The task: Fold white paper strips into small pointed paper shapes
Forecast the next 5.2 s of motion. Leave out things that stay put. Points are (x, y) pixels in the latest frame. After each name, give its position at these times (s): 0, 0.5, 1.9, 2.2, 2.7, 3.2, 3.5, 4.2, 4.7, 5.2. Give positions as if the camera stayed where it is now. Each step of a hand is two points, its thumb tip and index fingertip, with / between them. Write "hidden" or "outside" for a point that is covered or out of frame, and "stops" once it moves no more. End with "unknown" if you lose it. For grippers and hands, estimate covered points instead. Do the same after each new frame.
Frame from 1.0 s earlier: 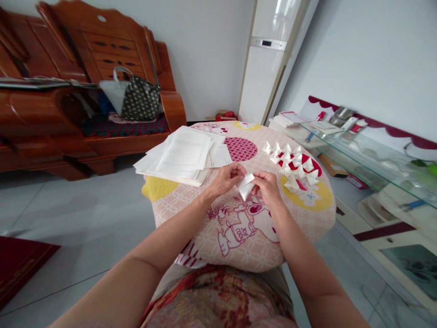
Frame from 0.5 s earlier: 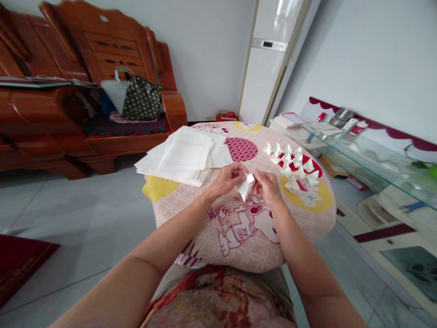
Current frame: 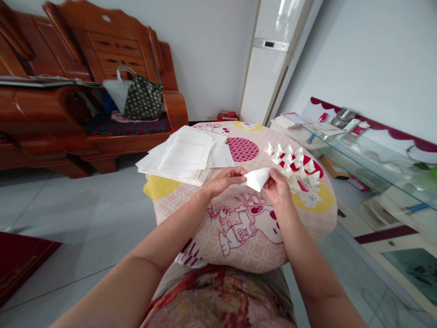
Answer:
small white folded paper: (257, 179) (246, 179) (246, 188) (245, 189) (246, 188) (245, 184) (242, 182) (239, 184) (242, 184) (243, 182)
left hand: (247, 181)/(246, 181) (242, 177)/(241, 176) (246, 181)/(244, 180) (248, 180)/(245, 180) (249, 181)/(244, 177) (242, 180)/(246, 177) (235, 180)/(240, 180) (231, 182)/(238, 177) (236, 189)/(242, 195) (240, 189)/(237, 193)
right hand: (269, 169)/(270, 177) (254, 176)/(253, 164) (250, 177)/(252, 182) (250, 178)/(251, 182) (250, 181)/(253, 184) (249, 188)/(254, 190) (248, 184)/(248, 185) (244, 185)/(243, 182) (244, 183)/(243, 180) (246, 180)/(245, 178)

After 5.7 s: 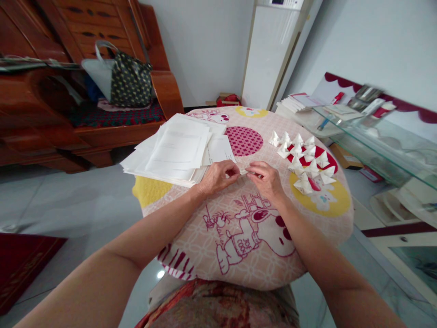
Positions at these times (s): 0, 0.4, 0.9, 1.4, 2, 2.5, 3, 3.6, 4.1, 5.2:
small white folded paper: (243, 173) (243, 174) (245, 181) (240, 185) (245, 194) (245, 194) (247, 197) (247, 192) stops
left hand: (237, 175)/(236, 177) (238, 173)/(237, 175) (247, 199)/(241, 202) (235, 173)/(237, 171) (237, 186)/(235, 191) (237, 190)/(233, 192) (242, 193)/(248, 198) (238, 194)/(247, 197) (240, 206)/(247, 207) (242, 184)/(248, 182)
right hand: (248, 175)/(245, 173) (250, 174)/(246, 180) (255, 178)/(253, 175) (247, 182)/(246, 180) (248, 186)/(251, 191) (248, 190)/(250, 190) (250, 190)/(251, 187) (256, 191)/(256, 192) (254, 191)/(250, 192) (253, 190)/(249, 190)

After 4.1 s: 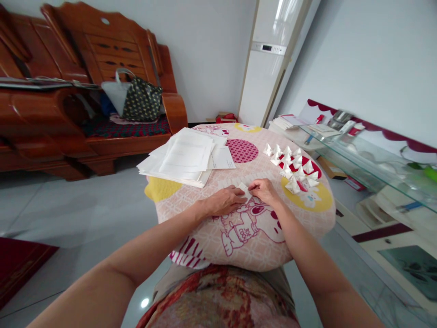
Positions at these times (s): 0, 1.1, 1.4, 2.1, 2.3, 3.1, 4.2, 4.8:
left hand: (240, 204)/(246, 206) (240, 186)/(246, 185) (241, 192)/(243, 190) (245, 186)/(244, 186) (240, 189)/(244, 184) (235, 198)/(243, 196) (237, 189)/(236, 192) (236, 188)/(233, 191)
right hand: (251, 192)/(248, 192) (251, 191)/(248, 191) (250, 191)/(248, 188) (254, 185)/(255, 187) (252, 190)/(253, 193) (250, 201)/(250, 203) (253, 196)/(256, 200) (249, 195)/(256, 200)

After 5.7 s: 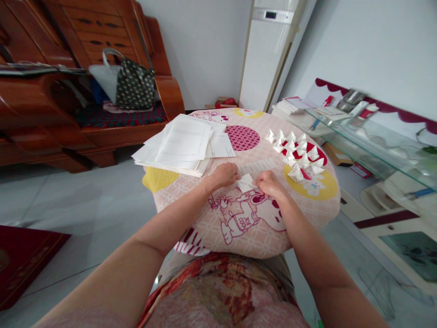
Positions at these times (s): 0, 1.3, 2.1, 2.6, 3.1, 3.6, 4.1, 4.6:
small white folded paper: (246, 183) (247, 184) (249, 185) (247, 183) (248, 181) (251, 182) (251, 183) (257, 177)
left hand: (238, 177)/(233, 178) (240, 185)/(248, 189) (246, 180)/(248, 179) (251, 179)/(253, 174) (253, 176)/(252, 169) (251, 180)/(255, 171) (243, 182)/(251, 175) (251, 175)/(255, 173)
right hand: (253, 184)/(257, 189) (252, 185)/(257, 187) (255, 180)/(256, 183) (251, 181)/(255, 184) (249, 181)/(252, 185) (251, 181)/(254, 185) (252, 182)/(257, 186) (255, 174)/(260, 182)

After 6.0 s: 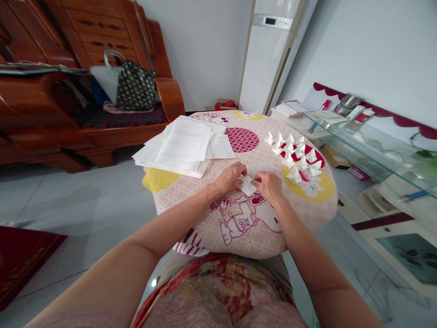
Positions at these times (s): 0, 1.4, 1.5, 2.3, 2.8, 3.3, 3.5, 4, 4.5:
left hand: (239, 182)/(244, 179) (241, 181)/(238, 185) (240, 181)/(237, 185) (239, 180)/(236, 183) (239, 180)/(241, 179) (239, 185)/(249, 188) stops
right hand: (253, 181)/(254, 184) (255, 185)/(258, 190) (256, 185)/(258, 189) (257, 184)/(258, 188) (257, 184)/(259, 188) (255, 184)/(258, 186) (260, 186)/(259, 187) (258, 185)/(259, 186) (254, 174)/(254, 173)

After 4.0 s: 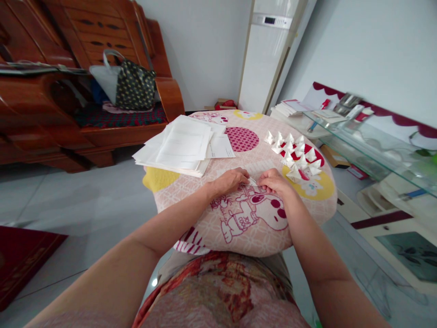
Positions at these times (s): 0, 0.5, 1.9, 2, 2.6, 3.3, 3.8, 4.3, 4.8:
small white folded paper: (253, 182) (253, 183) (250, 183) (248, 181) (248, 180) (245, 181) (248, 177) (245, 170) (247, 169)
left hand: (239, 184)/(247, 189) (239, 185)/(247, 189) (241, 180)/(249, 184) (240, 180)/(249, 184) (242, 182)/(248, 182) (235, 182)/(250, 182) (246, 179)/(249, 177) (245, 164)/(238, 168) (246, 164)/(240, 167)
right hand: (258, 184)/(259, 185) (254, 173)/(254, 172) (252, 186)/(254, 184) (249, 184)/(254, 183) (248, 183)/(254, 185) (246, 184)/(254, 185) (248, 184)/(254, 184) (253, 167)/(255, 173) (250, 171)/(252, 178)

